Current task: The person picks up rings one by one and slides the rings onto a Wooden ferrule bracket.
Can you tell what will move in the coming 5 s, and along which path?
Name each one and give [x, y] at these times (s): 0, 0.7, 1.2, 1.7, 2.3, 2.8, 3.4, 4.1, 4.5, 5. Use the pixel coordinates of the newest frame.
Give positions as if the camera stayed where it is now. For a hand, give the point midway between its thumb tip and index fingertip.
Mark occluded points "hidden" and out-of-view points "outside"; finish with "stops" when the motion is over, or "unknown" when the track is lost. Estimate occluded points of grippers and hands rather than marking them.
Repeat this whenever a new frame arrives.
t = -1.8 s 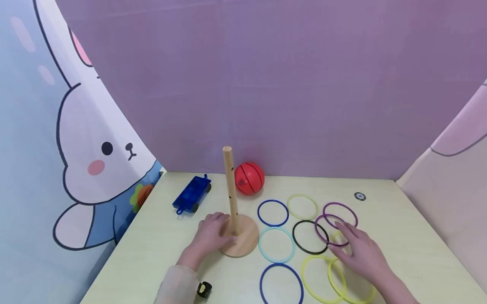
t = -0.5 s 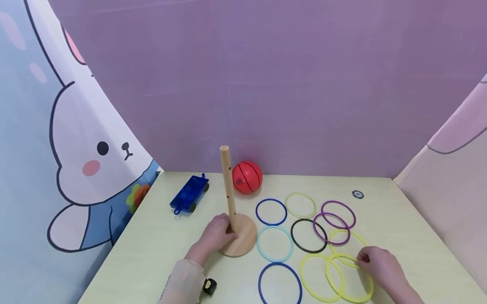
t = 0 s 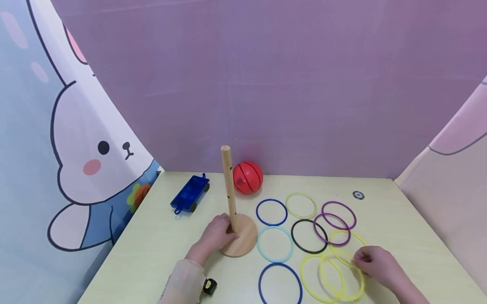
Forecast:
yellow plastic ring: [342, 278] [316, 253] [304, 238] [287, 225] [267, 212] [248, 203] [233, 174] [236, 181] [242, 200] [246, 218]
right hand: [354, 264] [330, 245] [319, 230] [304, 218] [285, 204] [267, 193] [257, 163] [257, 174] [259, 194] [262, 213]

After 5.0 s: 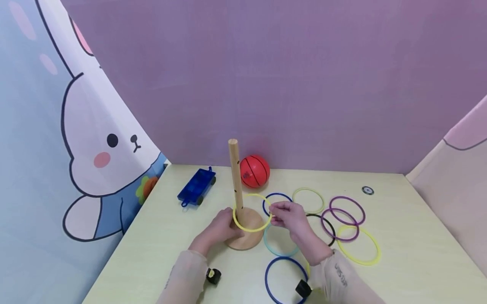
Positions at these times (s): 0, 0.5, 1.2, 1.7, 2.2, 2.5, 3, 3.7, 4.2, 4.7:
yellow plastic ring: [253, 213] [250, 222] [243, 226] stops
right hand: [269, 208] [264, 219] [257, 223] [272, 222] [305, 222] [327, 226] [354, 234] [358, 236] [357, 237] [352, 234]

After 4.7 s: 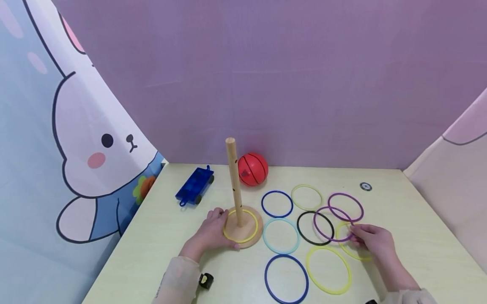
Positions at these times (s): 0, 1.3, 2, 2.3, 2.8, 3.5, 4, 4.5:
purple plastic ring: [333, 224] [291, 225] [265, 229] [257, 225] [250, 212] [245, 189] [242, 162] [242, 160]
right hand: [350, 230] [309, 222] [282, 223] [276, 219] [270, 206] [269, 182] [269, 157] [264, 159]

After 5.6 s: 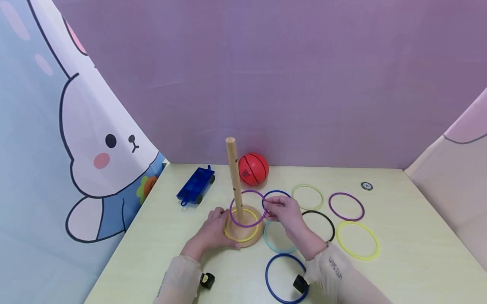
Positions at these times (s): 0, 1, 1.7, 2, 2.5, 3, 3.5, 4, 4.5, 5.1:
purple plastic ring: [248, 209] [245, 224] stops
yellow plastic ring: hidden [330, 269] [330, 269] [330, 269] [330, 269] [331, 270] [330, 267] [319, 247] [302, 236] [280, 228]
right hand: [263, 203] [270, 220] [318, 237] [336, 247] [348, 260] [347, 265] [347, 261] [335, 244] [319, 232] [298, 223]

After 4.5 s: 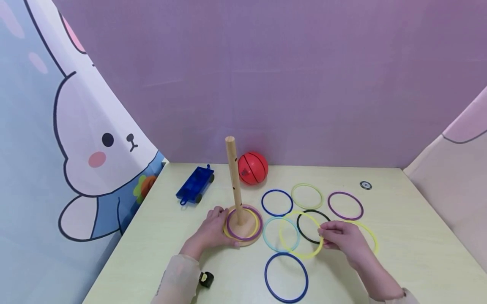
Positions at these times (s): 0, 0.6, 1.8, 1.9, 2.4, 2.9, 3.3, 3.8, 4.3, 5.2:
yellow plastic ring: [301, 235] [280, 227] [247, 210] [245, 207] [237, 189] [233, 161] [235, 158] [238, 186] [241, 211] [243, 224]
right hand: [318, 231] [297, 222] [266, 204] [265, 201] [259, 183] [259, 156] [258, 155] [257, 183] [257, 208] [260, 220]

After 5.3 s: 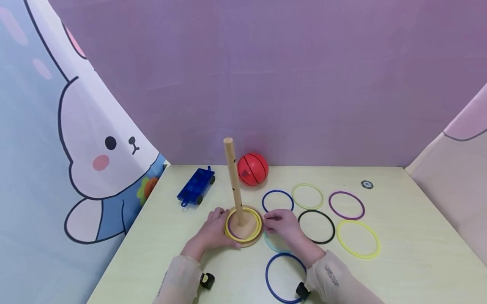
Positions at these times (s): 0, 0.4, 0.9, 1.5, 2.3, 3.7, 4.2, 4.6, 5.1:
dark blue plastic ring: [288, 278] [288, 278] [288, 278] [288, 278] [286, 277] [276, 254] [261, 236] [249, 228] [239, 211]
right hand: [263, 221] [273, 227] [283, 243] [299, 260] [301, 267] [292, 246] [278, 229] [267, 222] [260, 204]

